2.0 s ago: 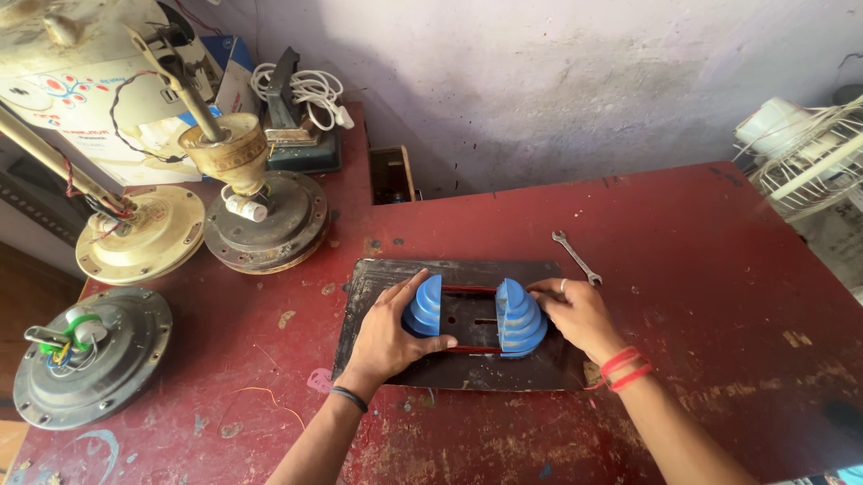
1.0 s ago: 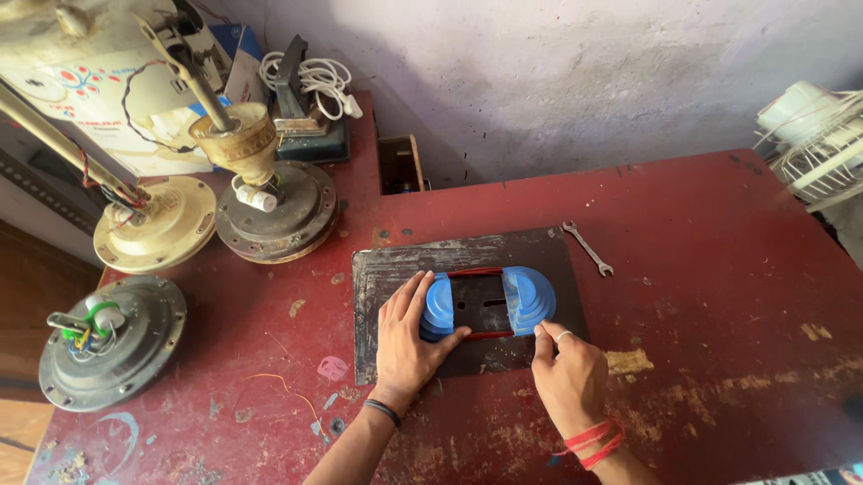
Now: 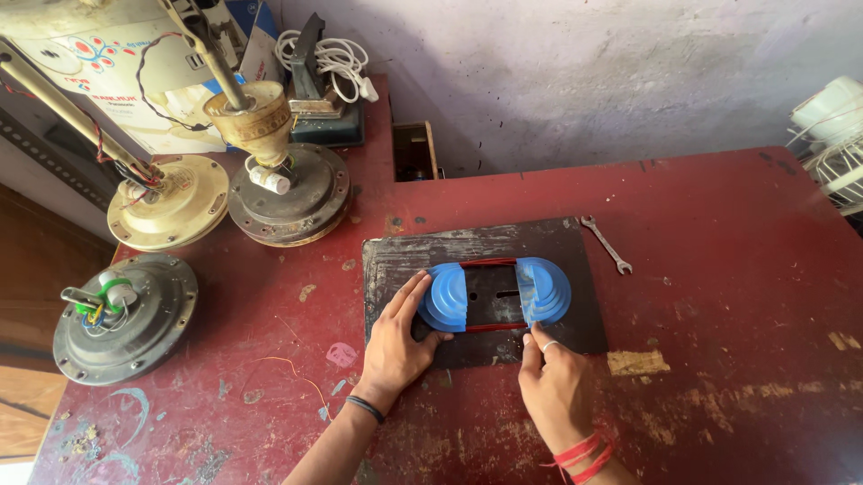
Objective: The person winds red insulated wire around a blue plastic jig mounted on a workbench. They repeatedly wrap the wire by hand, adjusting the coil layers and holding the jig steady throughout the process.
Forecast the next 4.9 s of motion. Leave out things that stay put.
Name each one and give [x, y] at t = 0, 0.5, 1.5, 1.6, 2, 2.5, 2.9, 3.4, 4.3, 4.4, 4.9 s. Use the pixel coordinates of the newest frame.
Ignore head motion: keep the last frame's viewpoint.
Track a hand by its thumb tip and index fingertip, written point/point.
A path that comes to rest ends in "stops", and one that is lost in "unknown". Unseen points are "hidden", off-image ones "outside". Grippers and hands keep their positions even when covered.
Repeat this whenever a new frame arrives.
left hand: [451, 336]/[428, 272] [450, 335]/[428, 273] [449, 330]/[421, 278] [447, 329]/[423, 278] [437, 325]/[425, 280] [428, 321]/[426, 279] [419, 302]/[422, 276] [420, 295]/[418, 280] [469, 337]/[432, 263] stops
right hand: [529, 337]/[535, 324] [482, 343]/[490, 325] [403, 377]/[437, 361] [397, 382]/[432, 381] [464, 386]/[458, 399] [493, 267]/[493, 260] [481, 243]/[489, 236] [504, 262]/[513, 258] [570, 284]/[567, 278] [578, 292]/[574, 287] [541, 335]/[544, 328]

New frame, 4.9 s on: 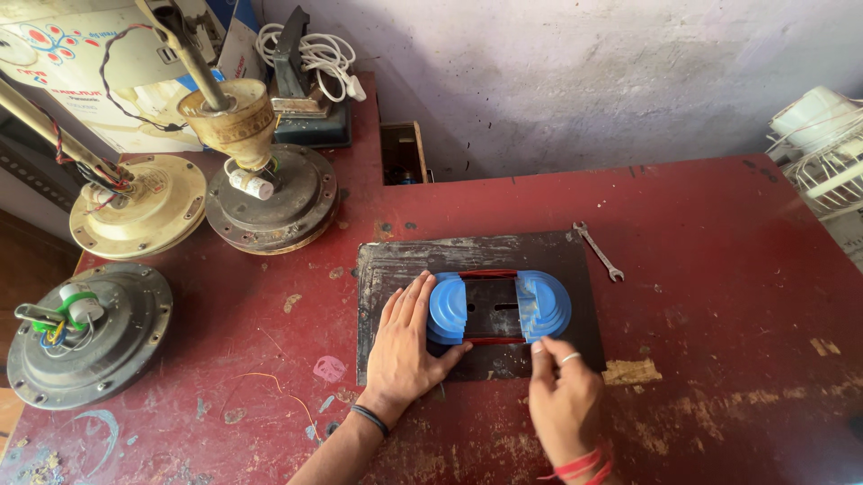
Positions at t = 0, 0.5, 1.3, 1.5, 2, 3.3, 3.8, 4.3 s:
left hand: [468, 347]/[427, 272] [478, 355]/[418, 274] [449, 346]/[417, 275] [455, 341]/[416, 274] [448, 341]/[416, 277] [414, 298]/[417, 285] [418, 328]/[421, 268] [469, 338]/[436, 274]
right hand: [537, 344]/[540, 337] [452, 371]/[469, 341] [407, 407]/[440, 372] [406, 401]/[435, 346] [462, 408]/[462, 427] [500, 236]/[508, 231] [562, 286]/[555, 280] [564, 288]/[563, 283]

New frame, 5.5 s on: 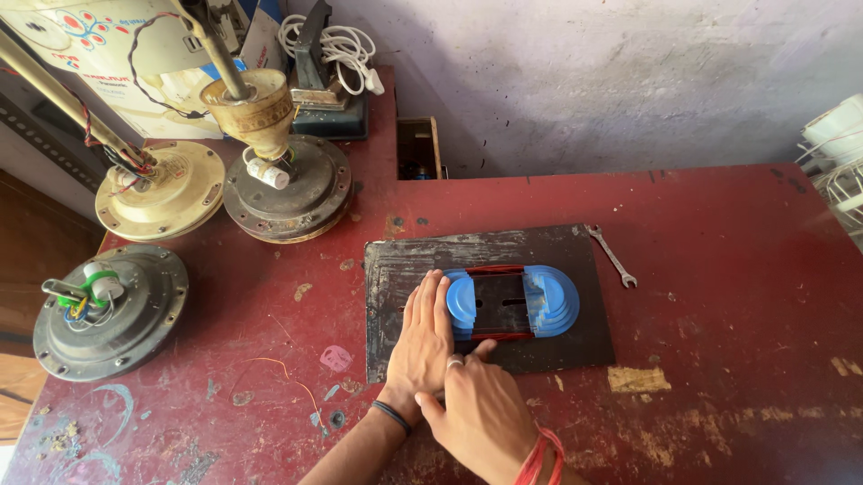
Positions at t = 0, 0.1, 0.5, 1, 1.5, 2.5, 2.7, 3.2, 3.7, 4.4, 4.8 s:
red insulated wire: [503, 337] [503, 336] [502, 333] [506, 314] [502, 335] stops
left hand: [494, 343]/[438, 274] [486, 338]/[439, 275] [464, 335]/[445, 275] [445, 332]/[443, 279] [425, 316]/[438, 277] [461, 340]/[440, 272] [481, 337]/[440, 273] [474, 331]/[438, 273] [475, 330]/[437, 273] [483, 348]/[435, 273] [483, 335]/[437, 276]
right hand: [420, 396]/[451, 382] [428, 392]/[458, 384] [492, 409]/[493, 431] [550, 299]/[555, 300] [492, 255]/[500, 255] [513, 240]/[526, 232] [542, 252]/[549, 249] [578, 271]/[583, 273] [572, 325]/[572, 316] [461, 383]/[469, 355] [460, 382]/[460, 364]

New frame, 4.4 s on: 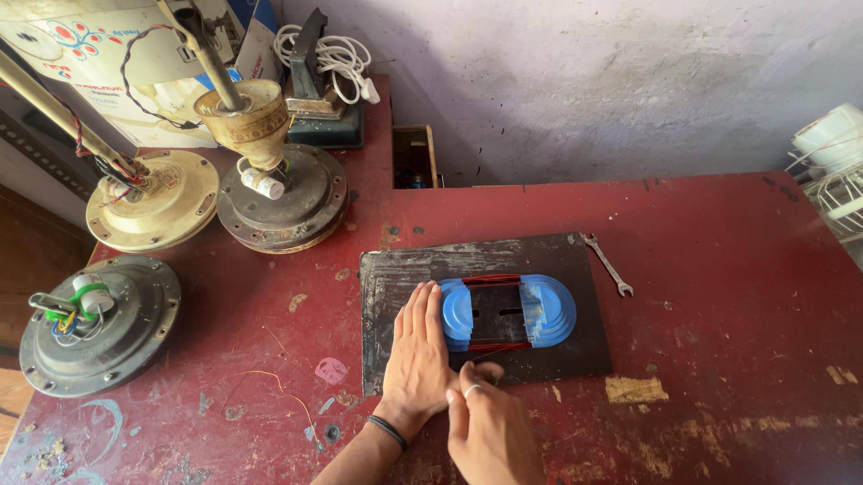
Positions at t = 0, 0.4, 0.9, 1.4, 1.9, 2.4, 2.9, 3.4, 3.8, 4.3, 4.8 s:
red insulated wire: [499, 346] [502, 345] [496, 346] [498, 314] [501, 346] stops
left hand: [479, 356]/[431, 282] [479, 344]/[433, 285] [449, 347]/[437, 289] [431, 335]/[436, 296] [423, 315]/[422, 298] [423, 312]/[422, 305] [456, 348]/[431, 282] [465, 345]/[436, 282] [477, 362]/[443, 282] [488, 355]/[438, 285] [454, 349]/[444, 287]
right hand: [457, 392]/[465, 363] [457, 391]/[456, 373] [523, 374]/[527, 388] [537, 312]/[536, 324] [486, 228]/[501, 224] [512, 241]/[536, 249] [577, 284]/[584, 287] [573, 328]/[573, 323] [528, 361]/[536, 346] [441, 394]/[455, 368] [474, 393]/[468, 395]

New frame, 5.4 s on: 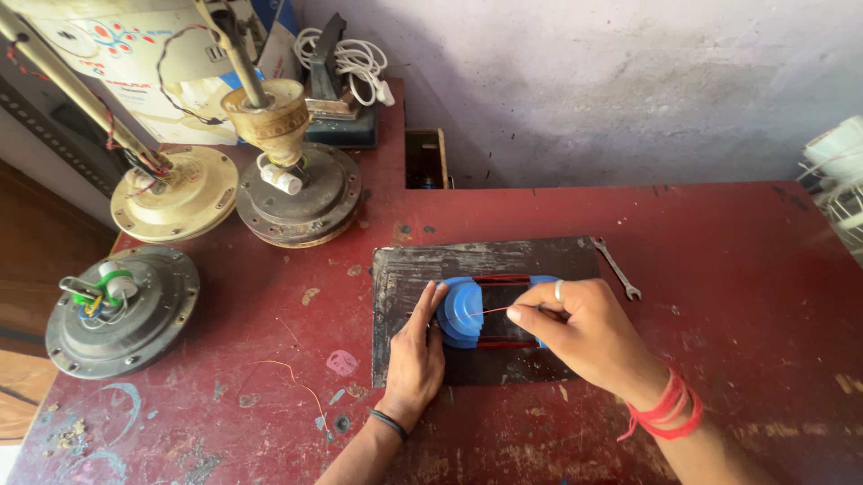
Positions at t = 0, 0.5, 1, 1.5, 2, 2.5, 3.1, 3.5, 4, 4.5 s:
red insulated wire: [498, 313] [508, 347] [508, 348] [508, 347] [507, 346] [506, 346] [510, 347] [507, 345] stops
left hand: [433, 329]/[431, 280] [433, 317]/[428, 282] [430, 320]/[438, 290] [479, 348]/[441, 278] [480, 348]/[448, 280] [493, 363]/[448, 278] [482, 349]/[446, 288] [465, 344]/[445, 289] [449, 335]/[428, 282] [432, 323]/[420, 278]
right hand: [517, 313]/[517, 315] [487, 234]/[499, 230] [534, 258]/[542, 257] [586, 293]/[589, 295] [573, 348]/[576, 339] [483, 369]/[492, 354] [453, 391]/[457, 375] [458, 389]/[458, 371] [493, 387]/[472, 386] [493, 299]/[494, 295]

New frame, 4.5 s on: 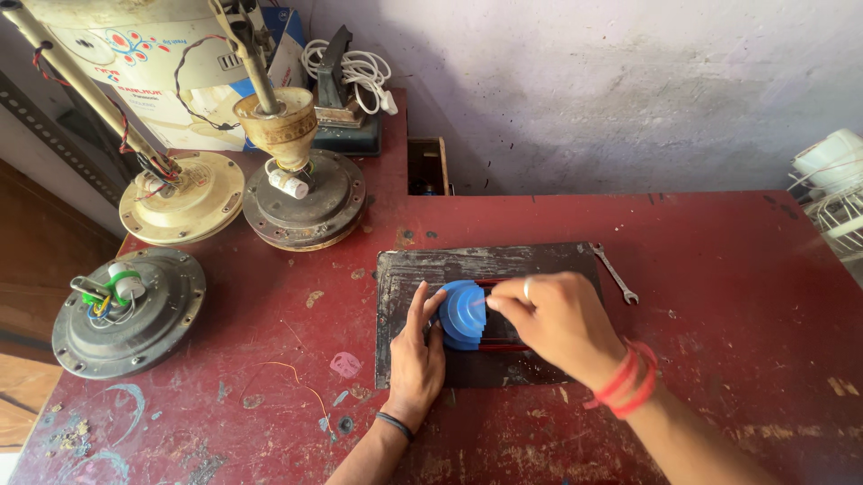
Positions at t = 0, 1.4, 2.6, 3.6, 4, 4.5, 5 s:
red insulated wire: [502, 345] [510, 350] [505, 348] [498, 350] [498, 312] [508, 346] [508, 348]
left hand: [434, 326]/[422, 282] [479, 346]/[446, 285] [499, 367]/[447, 284] [450, 345]/[444, 290] [438, 332]/[443, 290] [432, 321]/[439, 292] [432, 324]/[444, 295]
right hand: [495, 301]/[495, 297] [576, 291]/[582, 293] [475, 383]/[486, 362] [515, 369]/[505, 374] [520, 311]/[519, 308] [469, 247]/[486, 241] [507, 262]/[519, 258]

